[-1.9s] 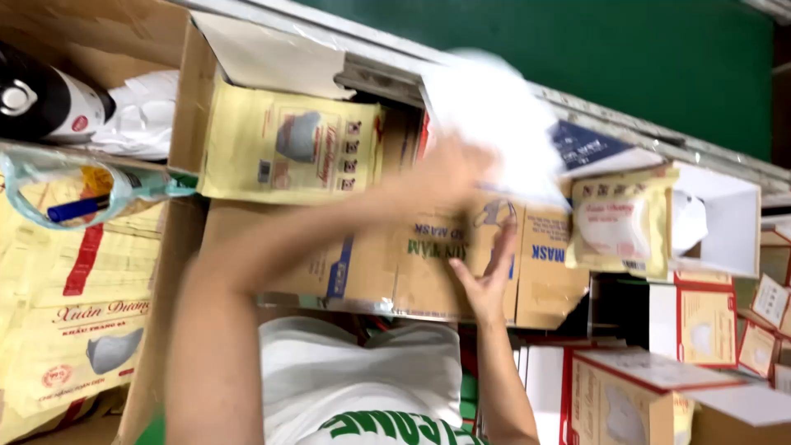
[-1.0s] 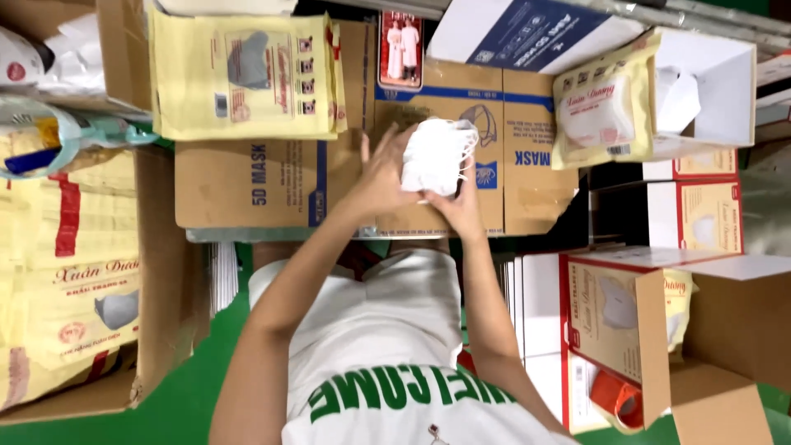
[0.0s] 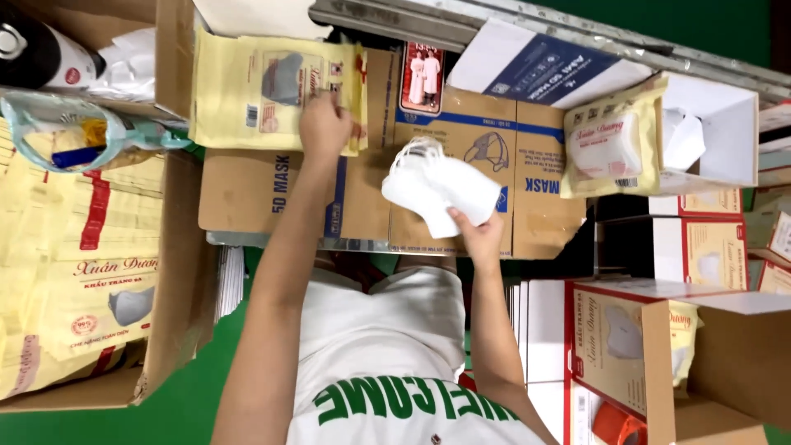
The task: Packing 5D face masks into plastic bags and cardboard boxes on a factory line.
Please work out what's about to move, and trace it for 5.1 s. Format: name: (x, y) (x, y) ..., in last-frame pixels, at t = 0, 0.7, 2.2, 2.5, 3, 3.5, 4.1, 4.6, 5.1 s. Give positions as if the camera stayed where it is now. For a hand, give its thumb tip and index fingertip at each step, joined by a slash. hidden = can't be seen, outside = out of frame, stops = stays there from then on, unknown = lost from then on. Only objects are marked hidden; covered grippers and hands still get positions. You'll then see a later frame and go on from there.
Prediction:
stack of white face masks: (441, 188) (495, 202) hidden hidden hidden hidden hidden hidden hidden
yellow plastic mask bag: (278, 93) (446, 153) (415, 220) (470, 213) (605, 140) (606, 152) stops
left hand: (345, 111)/(338, 106) (461, 218)/(458, 205) (454, 194)/(453, 184) (453, 195)/(461, 181) (439, 223)/(440, 193) (438, 214)/(444, 187) (437, 221)/(443, 194) stops
right hand: (454, 211)/(461, 197) (483, 201)/(514, 191) (463, 214)/(465, 212) (492, 235)/(529, 191) (591, 152)/(620, 124) (447, 195)/(448, 190) stops

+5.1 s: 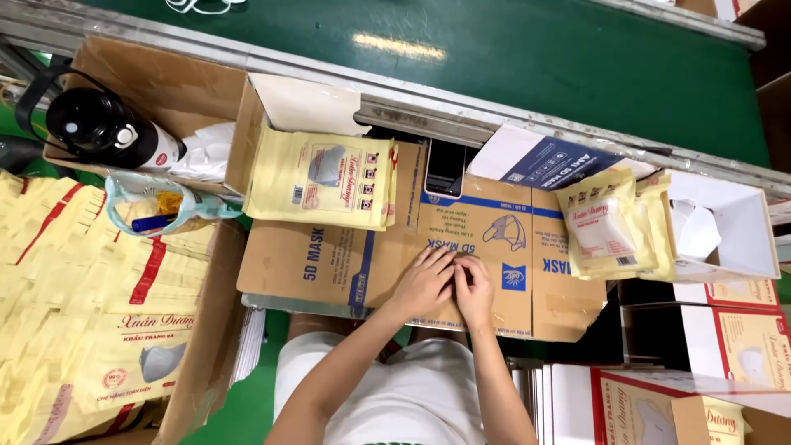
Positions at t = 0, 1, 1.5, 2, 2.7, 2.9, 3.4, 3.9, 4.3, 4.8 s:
stack of white face masks: (204, 5) (204, 5) (204, 5) (204, 5) (204, 5) (204, 5) (204, 5) (204, 5) (204, 5) (471, 64)
left hand: (451, 286)/(455, 261) (450, 286)/(453, 261) (450, 286)/(454, 261) (450, 286)/(454, 262) (450, 286)/(453, 262) (451, 286)/(454, 262) (450, 286)/(453, 261) (437, 261)/(441, 252) (313, 38)/outside (445, 130)/(464, 106)
right hand: (458, 264)/(458, 259) (457, 265)/(458, 260) (457, 265)/(458, 260) (457, 265)/(457, 260) (457, 265)/(458, 260) (457, 265)/(458, 261) (456, 265)/(457, 260) (456, 263)/(457, 258) (457, 263)/(459, 257) (462, 255)/(486, 234)

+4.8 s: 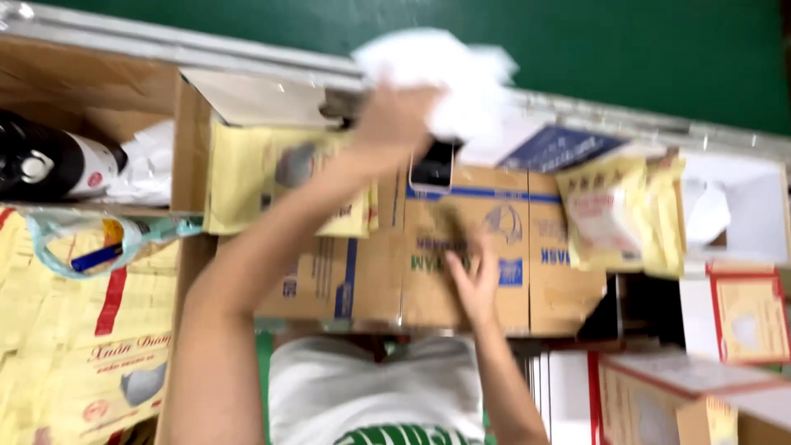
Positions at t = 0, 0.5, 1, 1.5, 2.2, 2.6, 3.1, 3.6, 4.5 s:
stack of white face masks: (442, 84) (455, 266) (454, 275) (439, 260) (485, 268) (479, 278) (501, 295) (491, 318) hidden
yellow plastic mask bag: (278, 173) (278, 173) (278, 173) (278, 173) (281, 183) (377, 206) (455, 237) (413, 299) (415, 303)
left hand: (421, 120)/(442, 89) (431, 282)/(426, 205) (438, 294)/(427, 230) (427, 266)/(422, 250) (346, 201)/(342, 199) (393, 232)/(392, 226) (453, 283)/(448, 277) (453, 310)/(444, 289) (443, 282)/(443, 275)
right hand: (450, 255)/(476, 230) (443, 290)/(483, 239) (426, 293)/(468, 238) (446, 266)/(444, 245) (484, 270)/(485, 252) (476, 278)/(492, 256) (488, 279)/(503, 267) (471, 310)/(498, 265) (465, 294)/(466, 289)

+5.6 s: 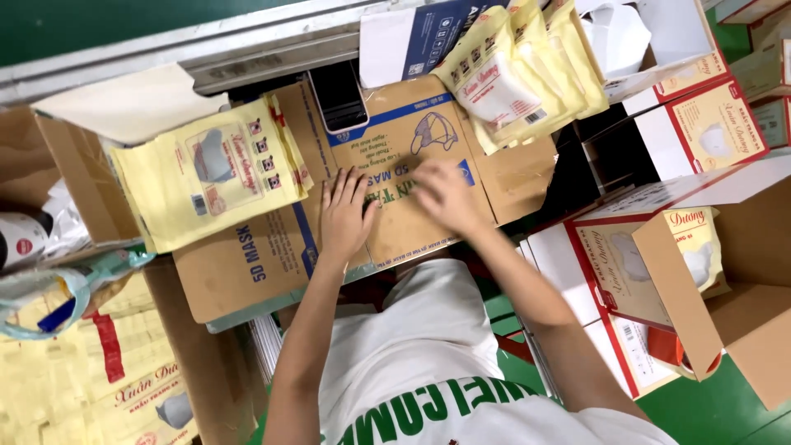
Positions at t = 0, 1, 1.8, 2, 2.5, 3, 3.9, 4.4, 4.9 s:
left hand: (376, 201)/(365, 177) (374, 206)/(365, 182) (372, 207)/(361, 183) (373, 205)/(362, 181) (372, 205)/(363, 180) (376, 204)/(366, 180) outside unknown
right hand: (416, 192)/(416, 175) (407, 208)/(404, 203) (405, 207)/(402, 202) (405, 207)/(403, 202) (404, 207)/(402, 201) (406, 204)/(405, 198) (402, 197)/(400, 192) stops

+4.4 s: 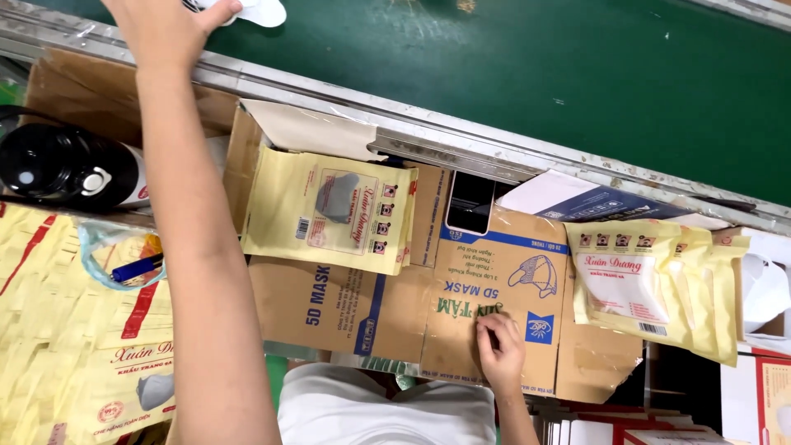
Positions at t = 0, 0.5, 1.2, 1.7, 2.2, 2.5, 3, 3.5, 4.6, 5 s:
stack of white face masks: hidden hidden (519, 135) (573, 301) (568, 280) (476, 319) (479, 317) (470, 298) (494, 322) (512, 334)
single white face mask: hidden hidden (364, 26) (358, 41) (544, 267) hidden hidden hidden hidden hidden
yellow plastic mask bag: (329, 210) (329, 210) (329, 210) (329, 210) (329, 210) (329, 210) (329, 210) (329, 210) (408, 246) (484, 276)
right hand: (481, 325)/(482, 321) (482, 325)/(484, 320) (485, 312)/(503, 297) (553, 317)/(583, 307) (535, 315)/(581, 304) (484, 347)/(521, 307) (457, 356)/(522, 303) (481, 330)/(500, 301) (492, 332)/(503, 318) (511, 339)/(530, 325)

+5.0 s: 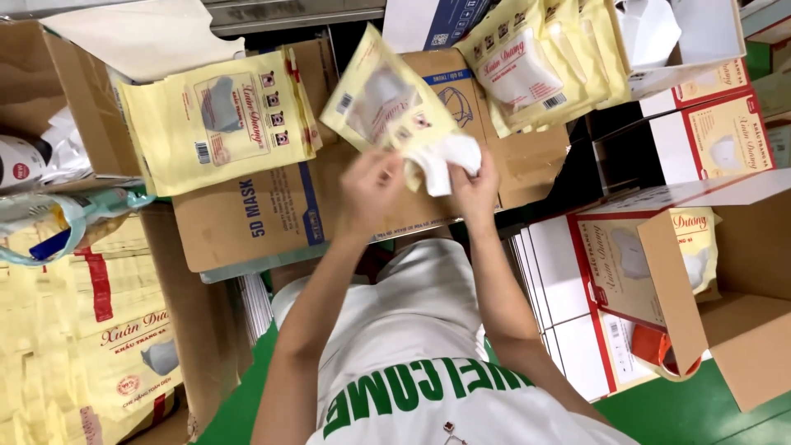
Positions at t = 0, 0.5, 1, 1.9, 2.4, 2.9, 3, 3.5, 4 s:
stack of white face masks: (445, 158) (453, 180) hidden hidden hidden hidden hidden hidden hidden
yellow plastic mask bag: (386, 105) (370, 185) (380, 205) (408, 171) (504, 59) stops
left hand: (395, 160)/(392, 151) (411, 189)/(398, 173) (414, 181)/(400, 171) (393, 138)/(396, 127) (397, 175)/(387, 141) (395, 180)/(390, 152) stops
right hand: (446, 164)/(457, 142) (441, 186)/(451, 131) (426, 206)/(415, 186) (447, 162)/(457, 127) (504, 66)/(511, 30) (409, 166)/(408, 159) stops

